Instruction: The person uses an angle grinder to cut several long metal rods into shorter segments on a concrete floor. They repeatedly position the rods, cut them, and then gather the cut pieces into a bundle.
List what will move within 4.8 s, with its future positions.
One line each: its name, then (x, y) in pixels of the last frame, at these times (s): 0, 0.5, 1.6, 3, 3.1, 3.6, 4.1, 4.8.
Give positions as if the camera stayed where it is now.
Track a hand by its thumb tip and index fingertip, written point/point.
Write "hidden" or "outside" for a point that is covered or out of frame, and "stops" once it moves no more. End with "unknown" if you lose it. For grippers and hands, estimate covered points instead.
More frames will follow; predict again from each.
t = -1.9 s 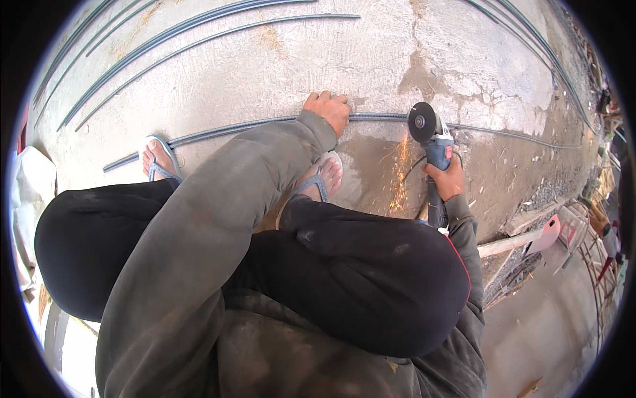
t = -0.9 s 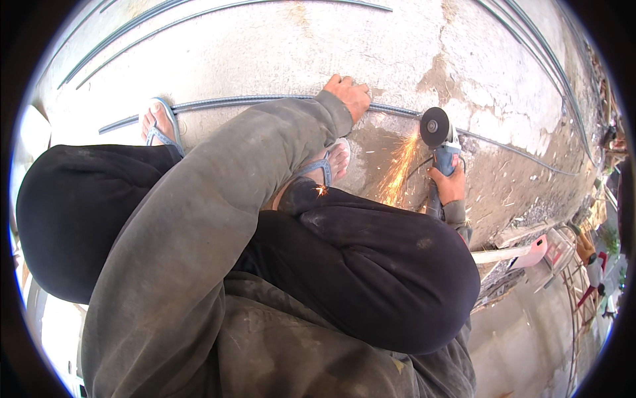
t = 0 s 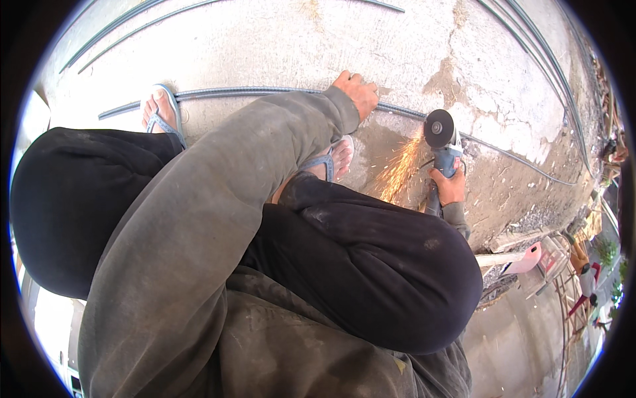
angle grinder: (444, 149) (444, 148) (443, 147) (444, 145) (443, 147) (470, 180) (479, 172) (454, 200)
short steel rod: (256, 90) (258, 89) (256, 89) (256, 88) (256, 89) (265, 88) outside outside
ribbed steel rod: (250, 94) (252, 93) (250, 94) (251, 93) (251, 93) (259, 91) (128, 102) (128, 102)
left hand: (361, 102)/(363, 102) (360, 102)/(363, 102) (360, 101)/(361, 103) (360, 100)/(363, 102) (360, 102)/(362, 103) (341, 96)/(345, 88) outside outside
right hand: (434, 170)/(443, 166) (434, 169)/(443, 165) (433, 167)/(443, 162) (434, 165)/(443, 162) (433, 167)/(443, 164) (451, 191)/(456, 184) (460, 183)/(465, 176) (434, 211)/(438, 209)

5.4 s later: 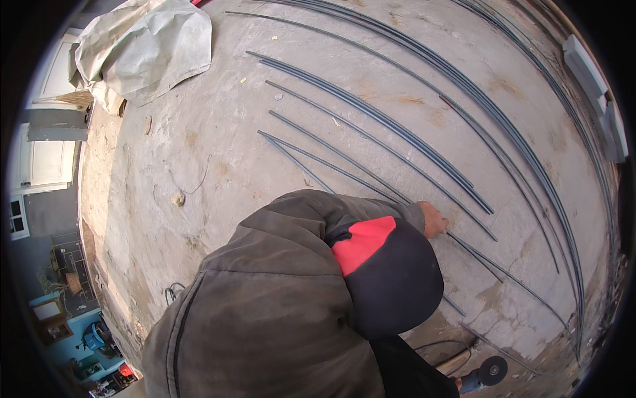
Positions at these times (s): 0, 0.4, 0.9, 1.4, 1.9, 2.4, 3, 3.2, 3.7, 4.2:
angle grinder: (481, 377) (483, 367) (490, 357) (482, 361) (486, 361) (477, 361) (480, 360) (480, 360) (496, 383) (519, 370)
short steel rod: (390, 187) (388, 190) (395, 184) (399, 184) (406, 183) (397, 185) (402, 179) (394, 170) (392, 171) (395, 177)
long steel rod: (427, 219) (417, 209) (430, 205) (430, 208) (437, 209) (430, 208) (437, 207) (432, 200) stops
left hand: (441, 232)/(439, 224) (439, 222)/(443, 219) (455, 226)/(453, 223) (448, 227)/(449, 224) (456, 230)/(459, 226) (455, 229)/(454, 224) (452, 219)/(456, 211) (440, 214)/(446, 207) (451, 212)/(450, 209) (449, 215)/(448, 215)
right hand: (466, 369)/(462, 368) (469, 360)/(464, 360) (473, 355)/(467, 356) (468, 355)/(462, 356) (467, 362)/(460, 362) (463, 361)/(455, 362) (463, 362)/(455, 363) (465, 358)/(458, 359) (475, 363)/(469, 366) (495, 371)/(491, 375)

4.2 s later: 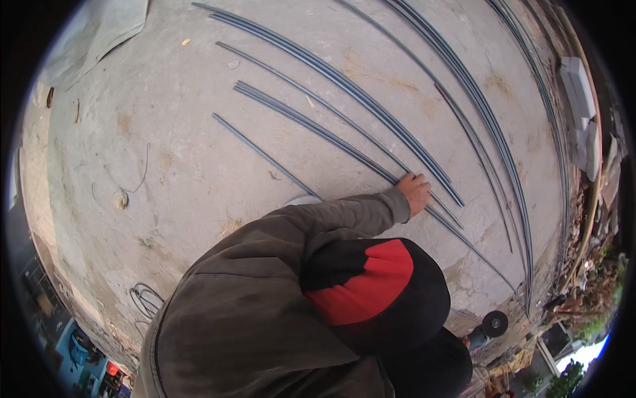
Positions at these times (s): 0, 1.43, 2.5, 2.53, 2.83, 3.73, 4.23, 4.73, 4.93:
angle grinder: (483, 333) (470, 266) (468, 274) (468, 274) (470, 269) stops
long steel rod: (402, 187) (450, 225) (442, 219) (443, 219) (441, 224) (433, 227) (430, 225) stops
left hand: (420, 201)/(418, 200) (404, 194)/(407, 185) (391, 193)/(402, 188) (392, 193)/(402, 188) (396, 199)/(402, 191) (395, 208)/(397, 204) stops
right hand: (462, 334)/(459, 336) (463, 277)/(467, 270) (459, 283)/(463, 278) (459, 283)/(463, 278) (461, 280)/(465, 275) stops

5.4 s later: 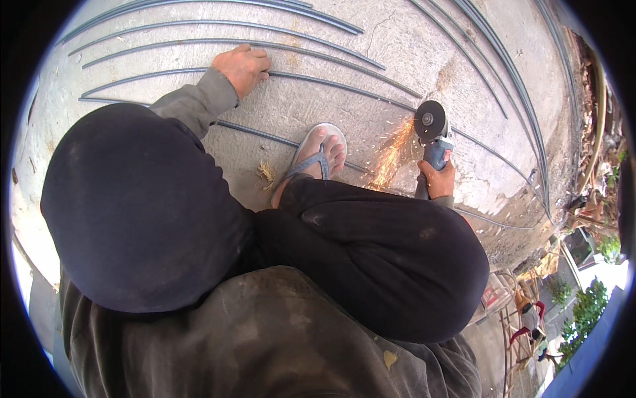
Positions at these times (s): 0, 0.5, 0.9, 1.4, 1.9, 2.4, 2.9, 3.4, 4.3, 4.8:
angle grinder: (435, 145) (435, 143) (433, 146) (436, 144) (435, 145) (467, 201) (471, 242) (478, 240) (419, 248) (393, 246)
long steel rod: (328, 83) (325, 81) (324, 81) (323, 80) (324, 81) (365, 85) (404, 87) (377, 29) outside (377, 28)
left hand: (263, 74)/(262, 69) (264, 74)/(264, 68) (264, 73)/(263, 67) (265, 73)/(263, 67) (265, 73)/(263, 68) (262, 67)/(262, 55) (299, 55)/(263, 53) (321, 18)/(263, 10) outside outside/(240, 1)
right hand: (422, 163)/(428, 159) (422, 161)/(428, 157) (420, 165)/(426, 160) (423, 162)/(429, 158) (422, 162)/(428, 159) (482, 213)/(454, 190) (480, 262)/(473, 219) (483, 251)/(478, 218) (416, 244)/(410, 241) (391, 238)/(392, 245)

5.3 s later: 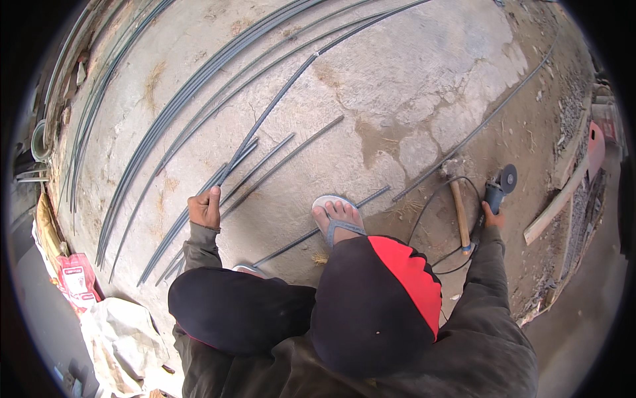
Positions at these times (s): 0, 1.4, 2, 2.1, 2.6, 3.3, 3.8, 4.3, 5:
angle grinder: (496, 194) (479, 208) stops
short steel rod: (253, 187) (261, 207) (251, 201) (247, 207) (240, 220) (248, 217) (256, 213) (245, 221) (233, 230)
long steel rod: (253, 129) (256, 217) (246, 220) (240, 225) (237, 243) (242, 232) (254, 223) (241, 231) (232, 241)
ribbed steel rod: (296, 242) (296, 242) (261, 214) (257, 220) (256, 232) (253, 229) (267, 221) (252, 228) (238, 241)
thin steel rod: (229, 195) (229, 195) (229, 195) (229, 195) (223, 206) (248, 213) (261, 207) (251, 218) (235, 233)
rusty-tipped steel rod: (266, 69) (266, 69) (266, 69) (266, 69) (266, 69) (266, 69) (272, 68) (255, 107) (203, 183)
left hand: (215, 186)/(212, 205) (262, 227)/(242, 207) (256, 230)/(250, 218) (253, 228)/(239, 212) (252, 241)/(218, 219) (240, 244)/(221, 234) (233, 249)/(219, 240) (236, 247)/(221, 239) (247, 243)/(224, 232)
right hand: (482, 202)/(491, 207) (370, 189)/(367, 178) (355, 159)/(348, 148) (345, 155)/(332, 138) (302, 146)/(296, 144) (348, 148)/(344, 144) (315, 54)/(309, 42) (279, 99)/(283, 94) (216, 184)/(203, 173)

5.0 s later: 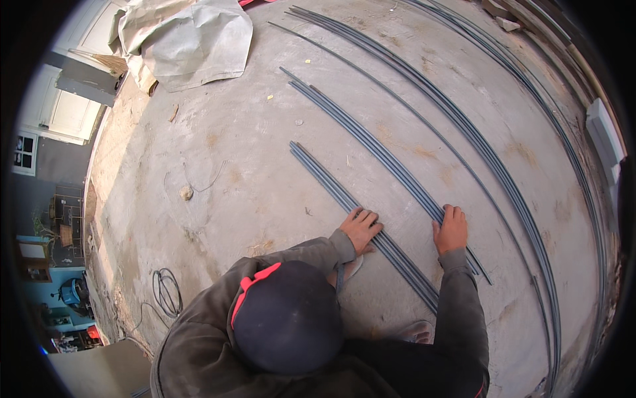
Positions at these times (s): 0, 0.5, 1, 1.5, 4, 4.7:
short steel rod: (378, 228) (366, 230) (415, 266) (413, 282) (604, 304) (591, 282)
long steel rod: (373, 234) (367, 228) (393, 255) (400, 266) hidden (591, 292)
ribbed steel rod: (370, 238) (365, 232) (388, 259) (396, 268) hidden (590, 288)
thin steel rod: (375, 231) (368, 226) (394, 254) (402, 265) (605, 311) (592, 293)
rusty-tipped steel rod: (409, 179) (408, 181) (417, 201) (403, 206) (360, 55) (447, 91)
bundle of short steel rods: (393, 164) (387, 165) (406, 193) (401, 195) (382, 85) (486, 139)
left hand: (373, 251)/(383, 226) (376, 249)/(387, 236) (390, 203)/(416, 178) (392, 195)/(402, 184) unknown
right hand: (435, 222)/(447, 209) (430, 227)/(441, 216) (439, 235)/(442, 224) (416, 294)/(427, 285) (556, 353)/(547, 359) (610, 250)/(607, 247)

